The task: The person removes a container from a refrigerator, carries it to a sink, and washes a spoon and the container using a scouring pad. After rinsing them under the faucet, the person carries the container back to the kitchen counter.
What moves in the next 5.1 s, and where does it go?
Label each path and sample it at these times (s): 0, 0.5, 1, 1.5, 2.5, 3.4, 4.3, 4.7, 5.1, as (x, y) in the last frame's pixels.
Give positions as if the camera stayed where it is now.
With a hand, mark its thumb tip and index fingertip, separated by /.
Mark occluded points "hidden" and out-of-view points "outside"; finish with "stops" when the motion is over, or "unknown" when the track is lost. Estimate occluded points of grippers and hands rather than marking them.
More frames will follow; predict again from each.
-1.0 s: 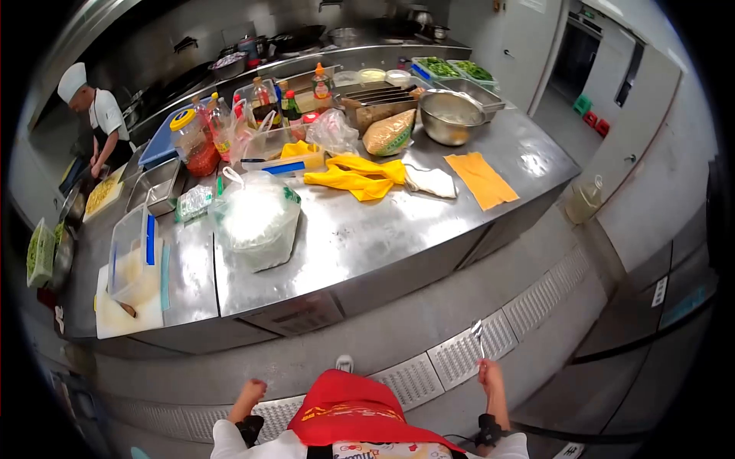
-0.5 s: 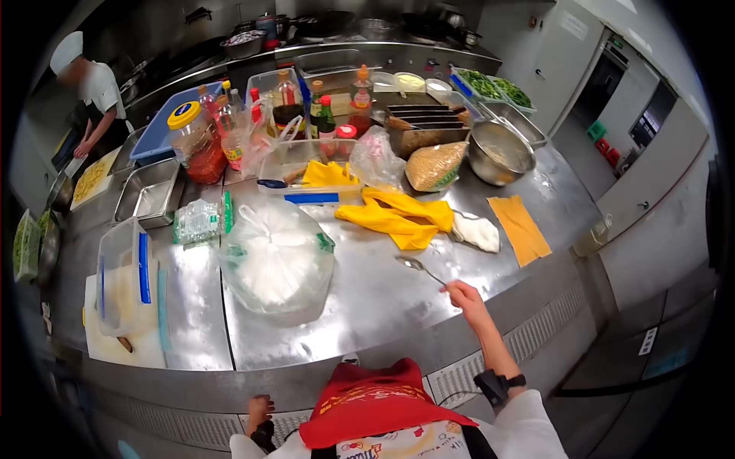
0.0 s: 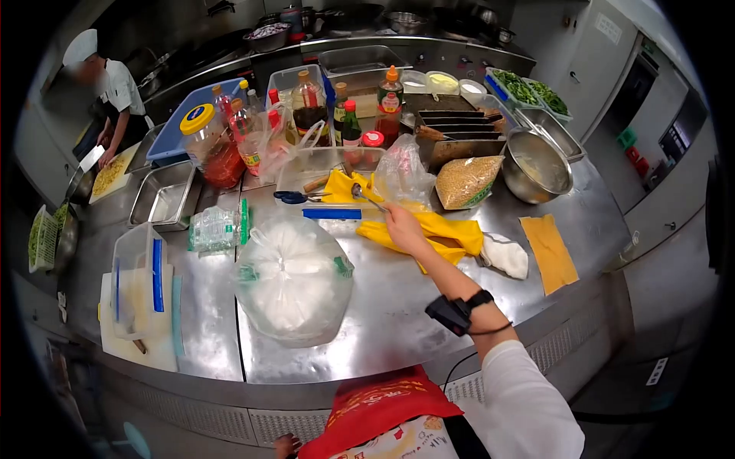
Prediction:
clear plastic container with blue clips: (139, 281) (139, 281) (139, 281) (139, 281) (226, 319) hidden hidden hidden hidden
left hand: (293, 431)/(296, 431) (300, 416)/(303, 417) (297, 403)/(298, 400) (174, 384)/(179, 385) (154, 388)/(162, 373) unknown
right hand: (386, 214)/(385, 210) (391, 235)/(391, 231) (503, 368)/(501, 368) (440, 384)/(441, 382) outside unknown

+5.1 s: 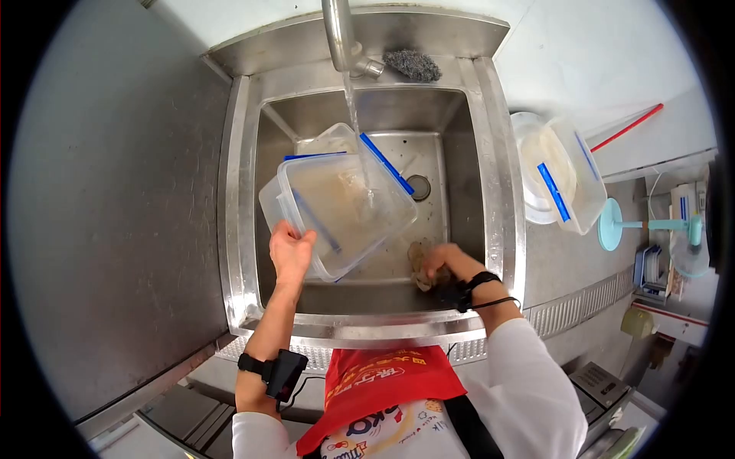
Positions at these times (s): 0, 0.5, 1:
clear plastic container with blue clips: (334, 213) (302, 262) (277, 272)
beige dishcloth: (425, 265) (317, 255) (333, 222)
left hand: (306, 233)/(294, 242) (275, 294)/(264, 300) (255, 308)/(246, 312)
right hand: (430, 275)/(431, 273) (324, 260)/(312, 238) (329, 242)/(332, 218)

